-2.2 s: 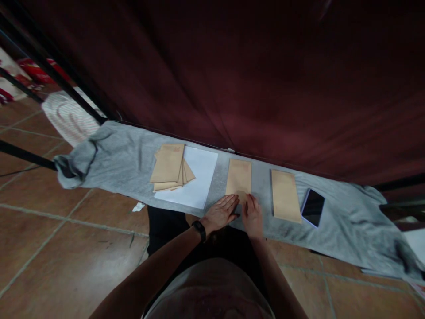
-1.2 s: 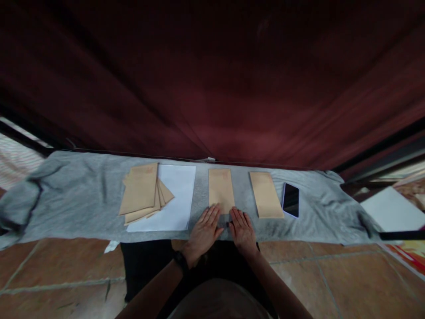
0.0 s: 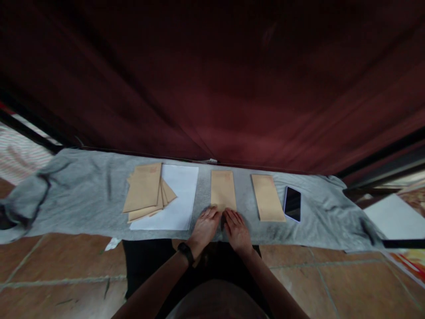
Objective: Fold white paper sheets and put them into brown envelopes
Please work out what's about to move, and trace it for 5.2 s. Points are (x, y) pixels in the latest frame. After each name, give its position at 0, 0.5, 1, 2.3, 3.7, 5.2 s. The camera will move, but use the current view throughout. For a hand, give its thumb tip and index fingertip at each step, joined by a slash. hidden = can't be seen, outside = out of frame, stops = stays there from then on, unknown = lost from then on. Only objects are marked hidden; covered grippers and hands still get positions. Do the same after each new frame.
left hand: (217, 219)/(221, 215) (215, 210)/(213, 198) (216, 210)/(213, 208) (212, 199)/(216, 201) (228, 194)/(228, 184) (239, 238)/(242, 224)
right hand: (228, 224)/(224, 213) (229, 224)/(223, 212) (227, 221)/(223, 210) (236, 207)/(231, 196) (228, 217)/(231, 204) (230, 211)/(224, 203)

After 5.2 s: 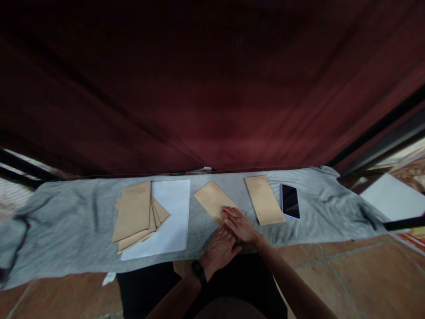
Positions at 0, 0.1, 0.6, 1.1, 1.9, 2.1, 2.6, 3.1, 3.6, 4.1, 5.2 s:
left hand: (241, 247)/(241, 232) (241, 250)/(241, 232) (242, 249)/(242, 228) (239, 246)/(241, 230) (239, 244)/(238, 229) (241, 245)/(240, 228) (246, 246)/(244, 228) (244, 252)/(241, 228) (238, 253)/(234, 228) (226, 254)/(223, 228) (241, 226)/(242, 212)
right hand: (227, 221)/(220, 213) (225, 218)/(219, 209) (219, 196)/(217, 188) (234, 203)/(235, 207) (229, 216)/(222, 207) (227, 209)/(223, 197) (227, 200)/(226, 190) (239, 237)/(236, 221) (241, 244)/(238, 225) (242, 242)/(240, 225) (239, 238)/(234, 227)

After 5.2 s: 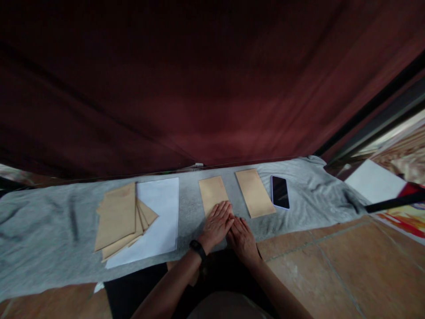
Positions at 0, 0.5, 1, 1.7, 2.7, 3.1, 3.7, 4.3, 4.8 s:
brown envelope: (215, 198) (215, 199) (216, 201) (216, 199) (254, 191) stops
left hand: (232, 221)/(233, 207) (230, 205)/(228, 192) (219, 195)/(215, 183) (214, 226)/(210, 209) (213, 226)/(209, 213) (214, 226)/(209, 213) (214, 227)/(210, 213) (213, 227)/(210, 215) (132, 224)/(111, 222)
right hand: (231, 233)/(225, 223) (231, 232)/(226, 219) (231, 232)/(226, 218) (232, 219)/(230, 216) (274, 207)/(272, 205) (257, 207)/(260, 199) (248, 205)/(252, 191) (232, 211)/(234, 197) (224, 219)/(224, 206)

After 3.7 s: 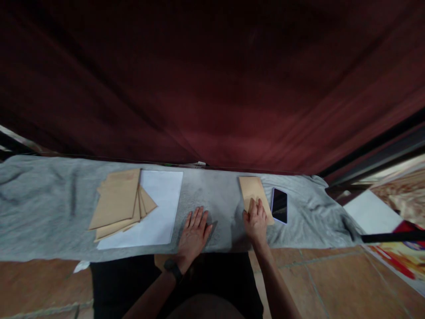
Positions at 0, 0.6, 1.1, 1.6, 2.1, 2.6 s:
brown envelope: (117, 198) (117, 198) (117, 194) (110, 201) (188, 189) (203, 200)
left hand: (211, 227)/(209, 213) (209, 227)/(208, 214) (131, 209)/(111, 203) (99, 214)/(86, 212) (172, 203)/(170, 204) (193, 214)/(190, 204)
right hand: (247, 212)/(253, 199) (231, 215)/(235, 201) (221, 222)/(223, 208) (222, 221)/(223, 208) (225, 219)/(224, 208) (227, 218)/(225, 209)

